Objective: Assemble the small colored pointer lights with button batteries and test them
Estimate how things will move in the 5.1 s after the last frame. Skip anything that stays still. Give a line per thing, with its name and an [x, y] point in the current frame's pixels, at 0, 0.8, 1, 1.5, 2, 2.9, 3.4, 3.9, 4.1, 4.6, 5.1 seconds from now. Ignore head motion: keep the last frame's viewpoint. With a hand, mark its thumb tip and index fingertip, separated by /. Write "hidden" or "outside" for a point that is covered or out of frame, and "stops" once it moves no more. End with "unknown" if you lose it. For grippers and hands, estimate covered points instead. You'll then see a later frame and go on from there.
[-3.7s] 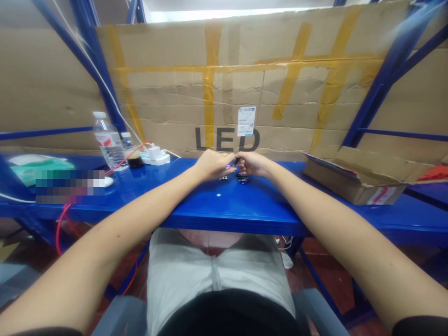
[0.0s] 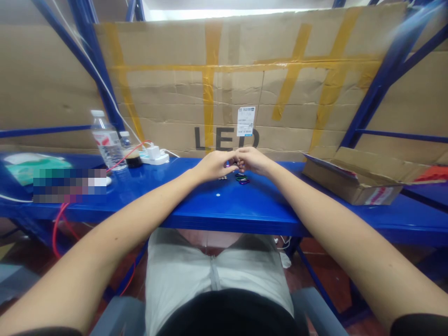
left hand: [237, 168]/[238, 164] [235, 165]/[236, 162] [235, 164]/[238, 159] [235, 164]/[238, 160] [234, 160]/[235, 161] [231, 159]/[232, 157] [210, 168]/[217, 172] [210, 173]/[214, 174] [210, 174]/[214, 174] [210, 174]/[213, 176] [213, 172]/[216, 172]
right hand: [231, 159]/[237, 159] [231, 153]/[238, 155] [232, 153]/[239, 153] [232, 152]/[238, 154] [234, 151]/[239, 152] [237, 164]/[231, 161] [234, 167]/[229, 166] [234, 170]/[227, 168] [232, 172]/[226, 169] [234, 169]/[230, 167] [235, 166]/[233, 164]

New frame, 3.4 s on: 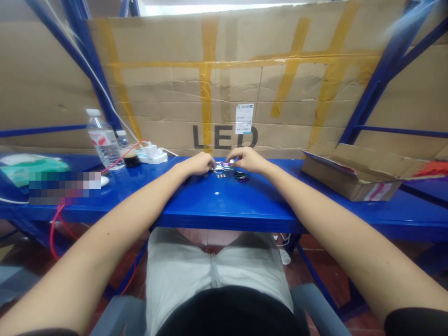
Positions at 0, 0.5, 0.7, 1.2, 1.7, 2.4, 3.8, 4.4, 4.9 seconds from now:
left hand: [209, 166]/[216, 171] [209, 172]/[213, 173] [209, 172]/[213, 173] [209, 173]/[212, 174] [212, 170]/[215, 170] [230, 160]/[231, 163] [211, 174]/[213, 174] [227, 166]/[230, 164] [227, 166]/[231, 166]
right hand: [233, 165]/[227, 164] [233, 168]/[226, 167] [231, 170]/[225, 168] [233, 167]/[229, 165] [234, 164]/[232, 162] [232, 169]/[229, 167] [233, 177]/[229, 173] stops

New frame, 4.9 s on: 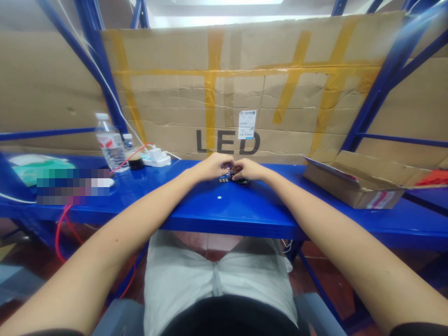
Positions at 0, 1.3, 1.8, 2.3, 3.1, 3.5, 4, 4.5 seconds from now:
small purple pointer light: [231, 173] [231, 172] [230, 172] [229, 171] [228, 166] [228, 167] [229, 165] [228, 160]
left hand: [229, 170]/[233, 170] [208, 180]/[210, 180] [223, 165]/[224, 166] [227, 165]/[227, 167] [227, 160]/[229, 161] [227, 161]/[229, 163] [227, 160]/[229, 162] [227, 158]/[228, 157]
right hand: [234, 180]/[231, 175] [233, 178]/[231, 174] [232, 178]/[231, 175] [231, 179]/[230, 175] [226, 173]/[229, 173] [226, 172]/[229, 173] [225, 172]/[229, 172] [225, 167]/[228, 167]

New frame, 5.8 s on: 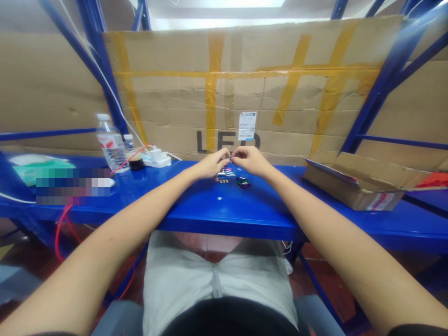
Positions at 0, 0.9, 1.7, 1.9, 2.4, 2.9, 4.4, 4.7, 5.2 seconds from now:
right hand: [234, 160]/[233, 161] [233, 161]/[235, 168] [233, 166]/[239, 172] [232, 166]/[239, 171] [231, 167]/[239, 172] [233, 165]/[238, 168] [235, 165]/[241, 167] [237, 165]/[241, 169] [242, 179]/[244, 179]

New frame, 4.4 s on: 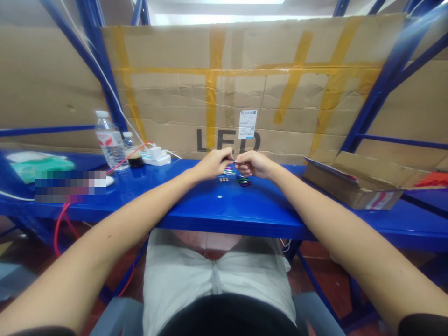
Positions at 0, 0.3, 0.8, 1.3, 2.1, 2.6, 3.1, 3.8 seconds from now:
small purple pointer light: [234, 161] [234, 160] [225, 163] [224, 168] hidden hidden hidden hidden
left hand: [231, 161]/[230, 163] [229, 161]/[231, 159] [223, 163]/[226, 163] [221, 168]/[226, 167] [220, 170]/[225, 169] [222, 170]/[227, 170] stops
right hand: [235, 164]/[242, 165] [237, 164]/[241, 167] [242, 178]/[244, 178] [237, 172]/[234, 172] [233, 172]/[230, 175] [233, 173]/[229, 175] [234, 173]/[231, 175] [236, 174]/[233, 176]

